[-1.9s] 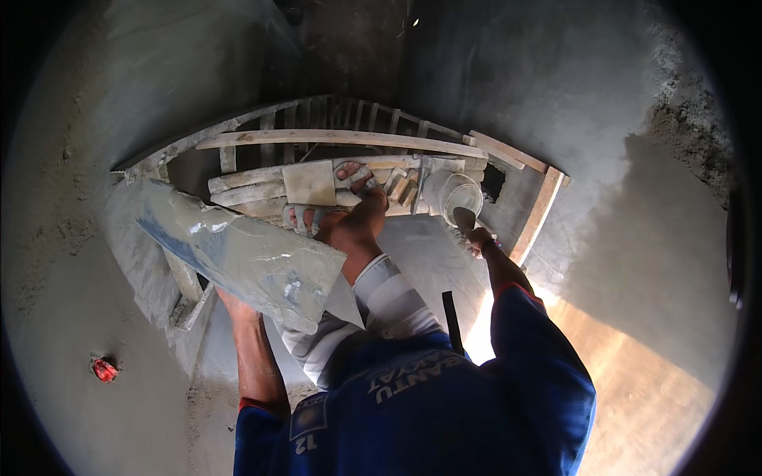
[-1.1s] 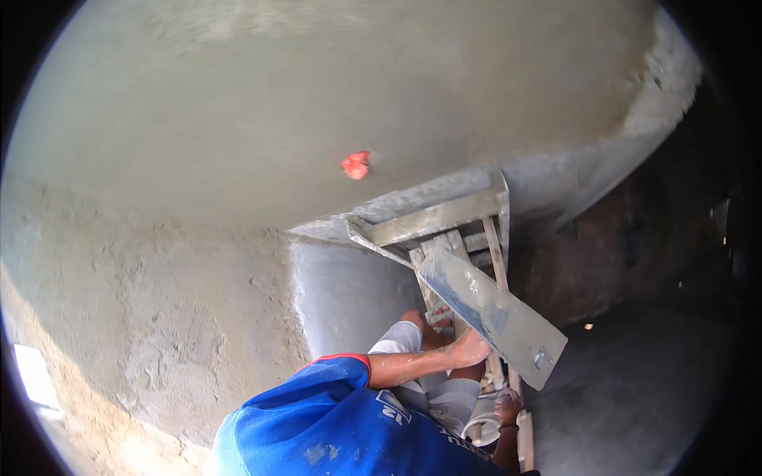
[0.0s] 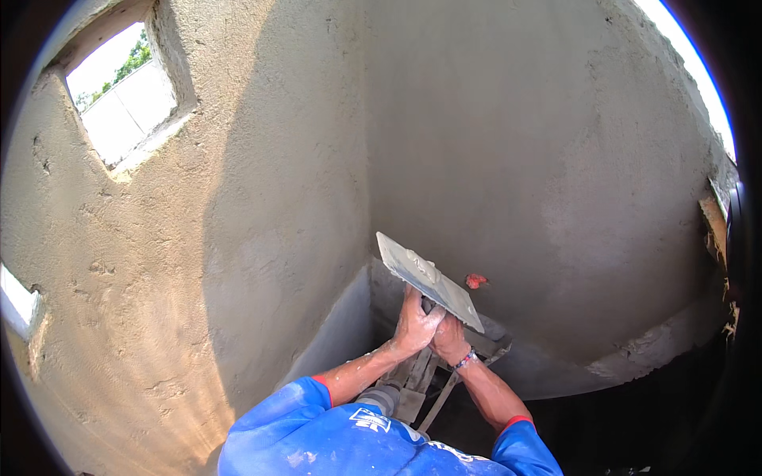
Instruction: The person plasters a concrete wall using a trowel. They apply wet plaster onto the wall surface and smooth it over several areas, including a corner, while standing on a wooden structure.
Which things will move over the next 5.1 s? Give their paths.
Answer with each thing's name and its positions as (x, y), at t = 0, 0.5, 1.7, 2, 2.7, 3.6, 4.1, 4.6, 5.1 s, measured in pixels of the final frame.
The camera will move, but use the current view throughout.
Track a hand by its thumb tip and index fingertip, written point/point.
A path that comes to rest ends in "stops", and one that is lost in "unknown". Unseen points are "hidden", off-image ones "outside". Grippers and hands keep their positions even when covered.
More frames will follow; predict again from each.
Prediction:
large rectangular plastering float: (429, 282) (445, 126) outside (382, 31) outside (388, 116) (398, 5) (419, 17) outside
left hand: (438, 305)/(429, 282) (231, 270)/(187, 252) (201, 253)/(164, 243) (199, 252)/(162, 243) (202, 250)/(163, 239) (201, 252)/(165, 242) (203, 252)/(168, 241) (200, 251)/(164, 242) (203, 249)/(167, 235)
right hand: (416, 323)/(425, 297) (416, 183)/(425, 180) outside (366, 47)/(371, 59) outside (369, 144)/(372, 155) (370, 34)/(374, 46) (411, 27)/(412, 39) outside

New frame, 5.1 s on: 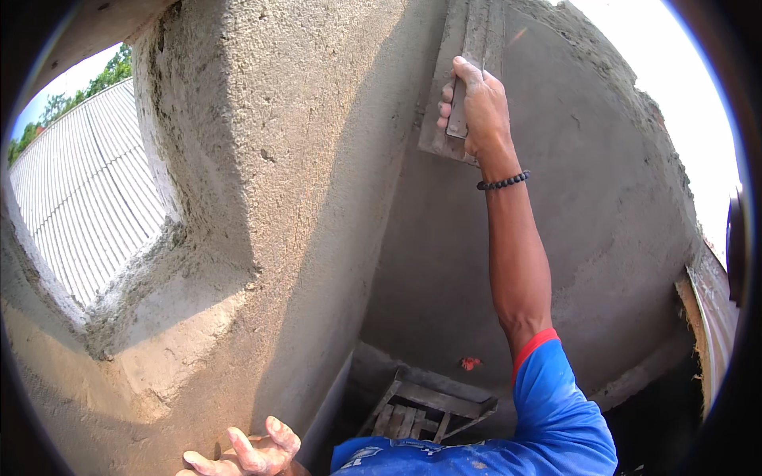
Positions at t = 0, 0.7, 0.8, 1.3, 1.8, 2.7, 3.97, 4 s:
large rectangular plastering float: (467, 68) (406, 258) (408, 272) (450, 79) (406, 267) (461, 128) (581, 169) (581, 172)
right hand: (458, 65)/(451, 81) (388, 280)/(388, 288) (392, 291)/(392, 299) (440, 67)/(436, 82) (389, 283)/(390, 293) (432, 149)/(432, 163) (570, 173)/(563, 185) (570, 176)/(564, 189)

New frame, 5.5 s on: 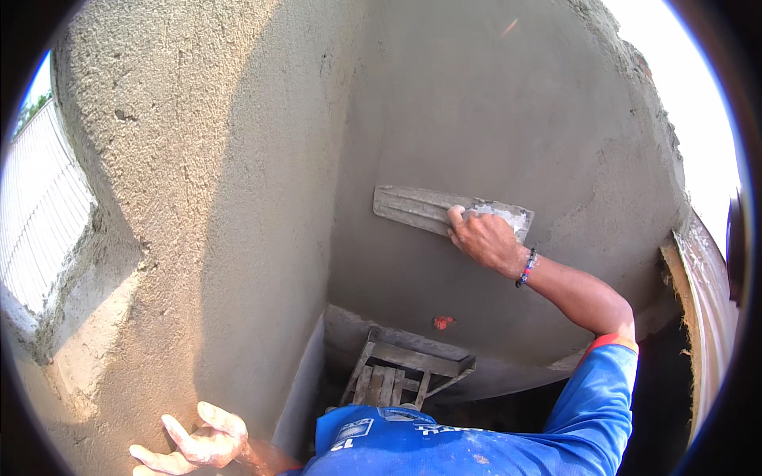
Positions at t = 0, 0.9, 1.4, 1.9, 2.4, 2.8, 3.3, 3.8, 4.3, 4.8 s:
large rectangular plastering float: (452, 215) (468, 211) (467, 278) (531, 235) (483, 244) (561, 119) (600, 82) (487, 127) (452, 286) (498, 233)
right hand: (456, 222)/(470, 210) (487, 240)/(499, 226) (470, 294)/(479, 282) (554, 247)/(542, 244) (490, 253)/(504, 243) (575, 150)/(586, 136) (587, 80)/(592, 65) (513, 161)/(524, 144) (458, 289)/(458, 272) (508, 256)/(517, 238)

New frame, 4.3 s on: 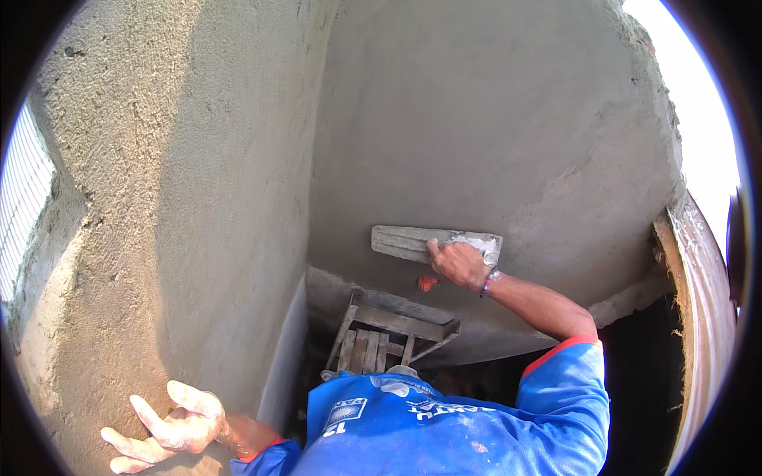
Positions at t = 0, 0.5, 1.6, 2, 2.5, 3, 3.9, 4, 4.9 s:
large rectangular plastering float: (436, 246) (485, 192) (562, 21) (411, 234) (445, 272) (456, 287) (437, 292) (437, 295) (431, 300)
left hand: (167, 383)/(128, 396) (173, 388)/(129, 400) (170, 391)/(130, 392) (262, 439)/(208, 431) (385, 42)/(353, 12) (373, 25)/(343, 0) (367, 9)/outside (365, 11)/outside (362, 26)/outside
right hand: (442, 250)/(442, 232) (494, 217)/(504, 198) (548, 15)/(560, 14) (411, 235)/(411, 221) (458, 277)/(468, 264) (466, 292)/(470, 278) (446, 297)/(450, 283) (445, 298)/(449, 284) (441, 305)/(444, 291)

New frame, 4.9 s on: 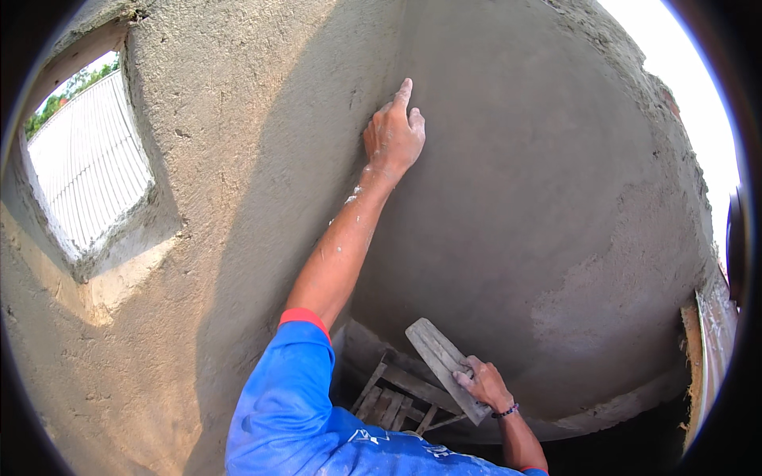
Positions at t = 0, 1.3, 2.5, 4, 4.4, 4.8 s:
large rectangular plastering float: (450, 370) (436, 380) (499, 74) (461, 206) (467, 300) (483, 325)
left hand: (414, 114)/(402, 85) (415, 99)/(407, 67) (250, 346)/(201, 342) (405, 236)/(397, 193) (433, 127)/(410, 98) (435, 126)/(411, 96)
right hand: (457, 376)/(465, 364) (442, 385)/(452, 374) (509, 72)/(508, 52) (462, 218)/(467, 209) (473, 309)/(484, 294) (490, 331)/(501, 316)

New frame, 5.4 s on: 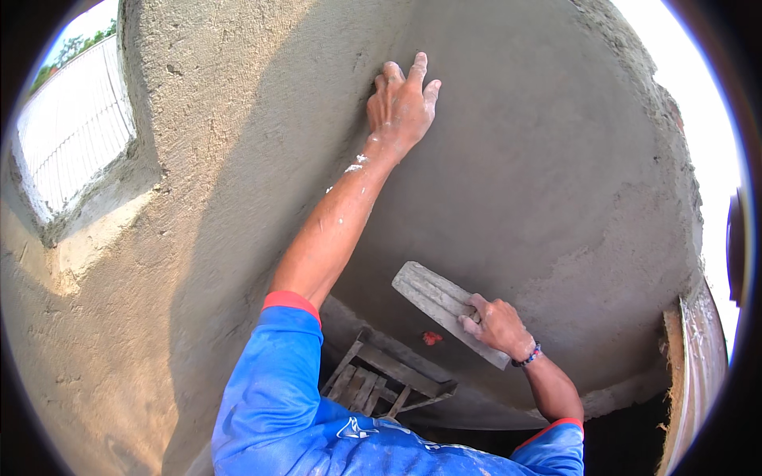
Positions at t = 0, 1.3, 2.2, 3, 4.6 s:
large rectangular plastering float: (456, 313) (460, 185) (489, 110) (477, 226) (428, 193)
left hand: (436, 86)/(418, 59) (381, 218)/(375, 186) (394, 270)/(392, 235) (359, 313)/(357, 280) (317, 358)/(315, 351)
right hand: (464, 319)/(473, 306) (467, 175)/(478, 162) (495, 112)/(508, 103) (484, 229)/(495, 217) (443, 210)/(454, 197)

